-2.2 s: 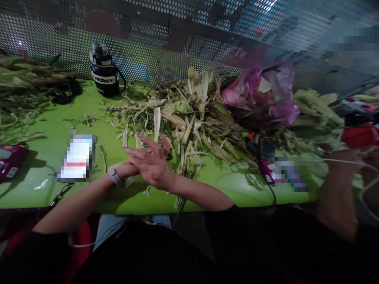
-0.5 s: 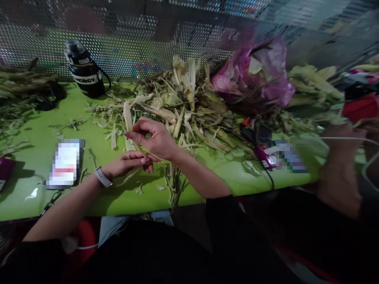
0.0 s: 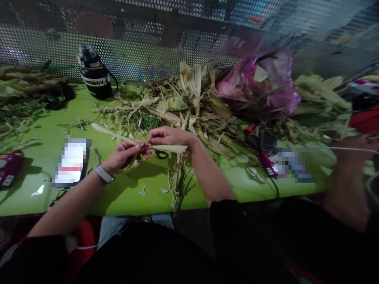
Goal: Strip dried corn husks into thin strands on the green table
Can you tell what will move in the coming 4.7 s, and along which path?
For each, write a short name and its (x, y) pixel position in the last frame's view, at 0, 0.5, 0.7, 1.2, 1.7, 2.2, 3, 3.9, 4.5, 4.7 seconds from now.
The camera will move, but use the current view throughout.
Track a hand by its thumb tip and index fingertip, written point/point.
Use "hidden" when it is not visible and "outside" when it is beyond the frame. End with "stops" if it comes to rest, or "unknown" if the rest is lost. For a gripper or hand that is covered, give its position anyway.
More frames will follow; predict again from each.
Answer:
woven bunch of pale corn husk strips: (146, 146) (141, 141) (137, 136) (139, 142) (139, 145) (143, 143) (146, 145) (141, 142) (146, 150) (149, 151)
left hand: (142, 147)/(147, 147) (140, 142)/(148, 140) (138, 138)/(144, 133) (140, 140)/(141, 138) (141, 140)/(146, 135) (142, 147)/(146, 135) (144, 147)/(146, 145) (144, 147)/(145, 137) (149, 155)/(152, 147) (150, 157)/(154, 148)
right hand: (147, 144)/(151, 148) (158, 119)/(156, 123) (145, 148)/(152, 152) (137, 159)/(142, 162) (139, 160)/(147, 164) (144, 153)/(150, 159) (153, 134)/(157, 153) (155, 141)/(155, 154) (151, 136)/(152, 139) (150, 135)/(152, 140)

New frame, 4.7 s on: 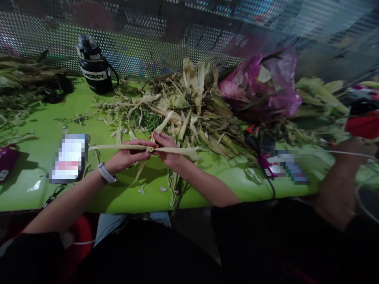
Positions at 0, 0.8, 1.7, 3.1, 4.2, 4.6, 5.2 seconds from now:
woven bunch of pale corn husk strips: (150, 149) (153, 146) (142, 136) (145, 139) (152, 145) (151, 143) (141, 142)
left hand: (151, 155)/(154, 146) (150, 153)/(157, 142) (142, 141)/(141, 133) (145, 146)/(142, 130) (148, 147)/(152, 150) (146, 147)/(147, 149) (141, 143)/(134, 152)
right hand: (151, 132)/(152, 138) (155, 129)/(154, 135) (140, 151)/(147, 156) (146, 149)/(144, 136) (152, 141)/(155, 141) (152, 143)/(155, 142) (143, 152)/(148, 157)

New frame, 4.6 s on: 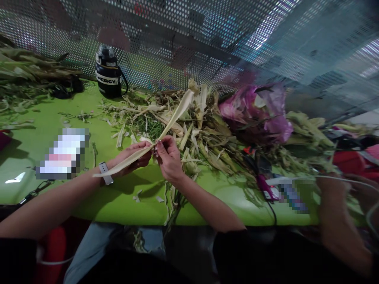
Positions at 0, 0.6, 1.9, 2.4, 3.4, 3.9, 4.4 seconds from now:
woven bunch of pale corn husk strips: (154, 144) (144, 142) (145, 150) (146, 139) (147, 143) (143, 142) (138, 138)
left hand: (149, 147)/(149, 150) (145, 141)/(135, 151) (144, 149)/(141, 158) (144, 139)/(139, 147) (149, 142)/(140, 150) (147, 139)/(146, 147) (143, 137)/(143, 132)
right hand: (156, 144)/(157, 145) (145, 152)/(149, 159) (152, 150)/(151, 151) (161, 138)/(158, 136) (151, 148)/(149, 146) (142, 164)/(134, 160) (142, 165)/(136, 165)

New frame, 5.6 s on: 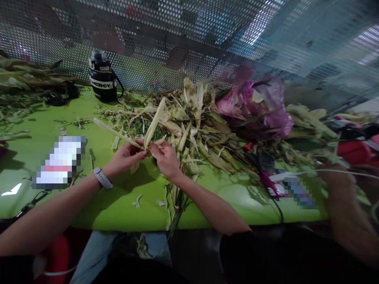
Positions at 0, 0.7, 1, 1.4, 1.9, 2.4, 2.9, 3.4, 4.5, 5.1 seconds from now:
left hand: (149, 154)/(147, 148) (146, 148)/(145, 146) (140, 150)/(139, 150) (142, 154)/(146, 156) (147, 152)/(149, 141) (147, 150)/(149, 141) (145, 148)/(148, 143) (147, 149)/(148, 146) (145, 148)/(144, 151) (146, 149)/(137, 144)
right hand: (151, 144)/(151, 148) (148, 146)/(149, 155) (146, 153)/(145, 153) (146, 150)/(148, 151) (149, 142)/(153, 147) (146, 143)/(152, 148) (148, 147)/(150, 147) (152, 141)/(152, 145) (150, 142)/(153, 145) (160, 143)/(153, 150)

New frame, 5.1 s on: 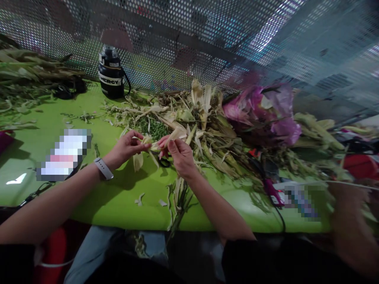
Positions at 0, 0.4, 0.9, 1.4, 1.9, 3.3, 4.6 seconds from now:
woven bunch of pale corn husk strips: (150, 144) (150, 144) (150, 144) (150, 144) (150, 146) (152, 150) (164, 174)
left hand: (152, 147)/(143, 141) (151, 146)/(143, 144) (150, 149)/(144, 143) (152, 148)/(145, 146) (152, 151)/(146, 143) (154, 156)/(152, 155) (166, 179)/(166, 184)
right hand: (168, 141)/(160, 148) (171, 138)/(163, 131) (164, 143)/(154, 139) (158, 148)/(154, 148) (158, 150)/(155, 150) (157, 158)/(157, 146) (162, 136)/(160, 146)

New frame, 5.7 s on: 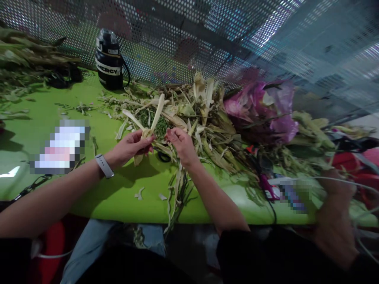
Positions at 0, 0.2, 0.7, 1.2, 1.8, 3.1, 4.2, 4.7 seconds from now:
woven bunch of pale corn husk strips: (147, 134) (147, 133) (145, 129) (149, 137) (145, 133) (160, 159) (151, 137) (152, 140)
left hand: (155, 140)/(154, 142) (155, 138)/(151, 141) (149, 130)/(153, 131) (156, 139)/(154, 146) (152, 130)/(155, 132) (166, 165)/(163, 172) (152, 133)/(157, 139) (158, 141)/(153, 145)
right hand: (167, 131)/(166, 140) (155, 144)/(159, 151) (158, 143)/(158, 143) (143, 159)/(145, 164) (139, 167)/(146, 172) (158, 138)/(154, 148) (171, 132)/(169, 140) (158, 139)/(162, 150)

